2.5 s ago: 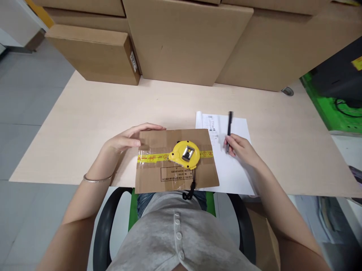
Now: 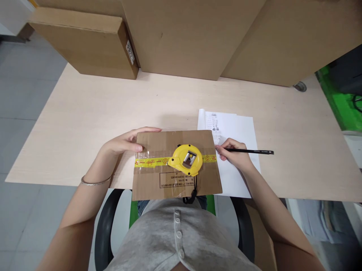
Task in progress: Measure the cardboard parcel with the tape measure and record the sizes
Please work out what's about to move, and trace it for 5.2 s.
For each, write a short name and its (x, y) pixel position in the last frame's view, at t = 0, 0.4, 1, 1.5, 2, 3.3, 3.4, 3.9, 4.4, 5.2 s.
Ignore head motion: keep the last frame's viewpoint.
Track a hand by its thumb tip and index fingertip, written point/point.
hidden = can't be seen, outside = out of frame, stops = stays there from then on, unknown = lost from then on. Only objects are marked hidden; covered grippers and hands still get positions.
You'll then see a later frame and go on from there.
small SF cardboard parcel: (176, 166) (176, 165) (176, 165) (176, 165) (176, 165) (168, 168) (169, 168) (166, 174) (169, 171) (172, 170)
yellow tape measure: (187, 160) (187, 160) (187, 160) (187, 160) (187, 160) (186, 159) (185, 164) (137, 165) (230, 154) (187, 155)
black pen: (247, 151) (247, 151) (247, 151) (247, 151) (247, 150) (216, 140) (213, 139) stops
left hand: (142, 151)/(159, 131) (142, 151)/(158, 131) (142, 151)/(159, 131) (143, 151)/(159, 132) (143, 151)/(159, 132) (134, 135)/(148, 132) (134, 140)/(150, 135) (131, 152)/(149, 138) (139, 162)/(147, 141) (137, 161)/(147, 140)
right hand: (214, 145)/(223, 152) (214, 146)/(224, 153) (214, 146)/(222, 152) (213, 148)/(223, 153) (213, 148)/(223, 154) (184, 171)/(185, 145) (181, 178)/(181, 152) (140, 173)/(121, 158) (228, 164)/(223, 143) (188, 169)/(182, 151)

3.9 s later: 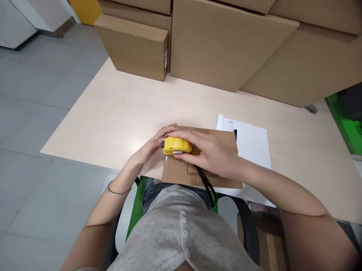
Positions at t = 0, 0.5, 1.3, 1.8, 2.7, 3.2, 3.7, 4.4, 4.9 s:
small SF cardboard parcel: (201, 158) (204, 155) (205, 156) (211, 153) (222, 147) (212, 148) (218, 145) (211, 136) (213, 145)
yellow tape measure: (177, 146) (253, 152) (216, 146) (263, 124) (265, 135) (199, 130) (293, 157) (226, 144) (230, 110)
left hand: (164, 138)/(178, 130) (169, 148)/(177, 132) (166, 147)/(176, 131) unknown
right hand: (176, 155)/(165, 138) (250, 162)/(248, 142) (218, 158)/(213, 143) (250, 128)/(256, 120) (245, 147)/(264, 113) (196, 140)/(189, 122) (281, 165)/(282, 147) (227, 160)/(213, 142) (221, 127)/(216, 104)

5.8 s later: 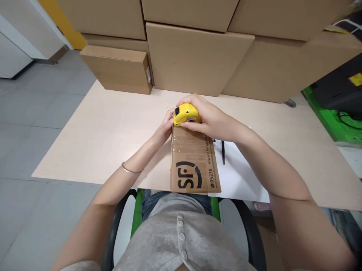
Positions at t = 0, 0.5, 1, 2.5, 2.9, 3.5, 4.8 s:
small SF cardboard parcel: (194, 153) (199, 152) (199, 152) (169, 155) (185, 165) stops
yellow tape measure: (187, 114) (232, 116) (231, 115) (229, 128) (190, 153) (194, 151) (194, 151)
black pen: (223, 150) (223, 150) (223, 150) (223, 150) (223, 150) (223, 150) (251, 143)
left hand: (174, 117)/(181, 112) (183, 124)/(183, 115) (183, 124)/(182, 114) (167, 133)/(175, 123) (181, 144)/(183, 139) (178, 115)/(183, 126) (165, 137)/(171, 140)
right hand: (183, 124)/(176, 111) (224, 128)/(220, 112) (223, 126)/(221, 111) (216, 141)/(222, 112) (183, 160)/(187, 142) (221, 144)/(234, 155) (218, 151)/(228, 155)

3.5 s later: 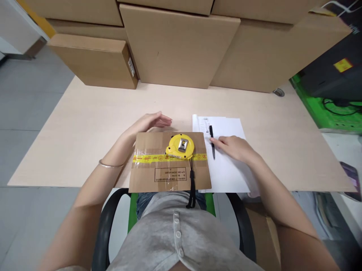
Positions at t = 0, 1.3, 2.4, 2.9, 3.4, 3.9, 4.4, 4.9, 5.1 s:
black pen: (212, 142) (236, 143) stops
left hand: (162, 111)/(170, 122) (150, 134)/(158, 137) stops

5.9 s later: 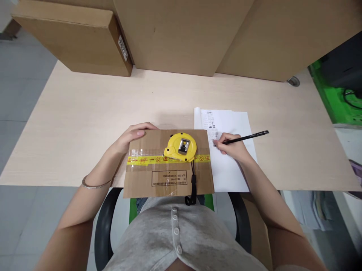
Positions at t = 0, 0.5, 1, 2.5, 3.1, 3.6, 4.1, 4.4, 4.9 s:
small SF cardboard parcel: (169, 163) (168, 163) (169, 163) (168, 163) (170, 163) (169, 162) (171, 162) (179, 144) (177, 146)
yellow tape measure: (182, 147) (182, 147) (182, 147) (206, 154) (233, 157) (169, 169) (228, 144) (271, 154) (214, 133)
black pen: (243, 139) (242, 139) (225, 125) (212, 133) stops
left hand: (146, 132)/(156, 134) (145, 132)/(156, 134) (147, 131)/(156, 129) (132, 159)/(141, 142) (133, 158)/(141, 141) (123, 151)/(141, 139) (127, 147)/(145, 145) (133, 177)/(118, 115) (91, 157)/(124, 117)
right hand: (211, 142)/(223, 146) (211, 142)/(223, 146) (217, 134)/(231, 145) (200, 166)/(194, 148) (226, 167)/(222, 152) (169, 177)/(153, 172) (224, 141)/(221, 136) (262, 157)/(262, 142) (195, 149)/(202, 120)

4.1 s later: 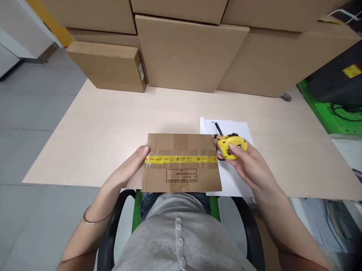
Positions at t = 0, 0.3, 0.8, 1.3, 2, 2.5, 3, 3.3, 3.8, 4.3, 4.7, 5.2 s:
small SF cardboard parcel: (182, 162) (192, 143) (189, 146) (185, 145) (188, 143) (189, 144) (183, 154) (189, 155) (186, 153) (191, 159) (191, 161) (191, 156)
yellow tape measure: (232, 147) (270, 152) (222, 131) (166, 138) (252, 131) (227, 130) (210, 123) (210, 112) (205, 112) (191, 114) (189, 117) (231, 120)
left hand: (144, 148)/(158, 148) (151, 172)/(142, 120) (123, 151)/(146, 122) (145, 139)/(153, 133) (150, 143)/(152, 133) (150, 143)/(153, 133) (162, 186)/(159, 158) (183, 197)/(182, 171) (177, 129)/(177, 100) (176, 139)/(177, 112) (178, 137)/(170, 106) (173, 137)/(178, 124)
right hand: (229, 143)/(226, 140) (262, 153)/(261, 142) (207, 144)/(213, 119) (159, 145)/(140, 139) (241, 143)/(238, 127) (219, 143)/(211, 126) (191, 145)/(189, 123) (199, 122)/(202, 104) (195, 121)/(194, 101) (182, 126)/(176, 105) (180, 127)/(171, 113) (221, 131)/(216, 115)

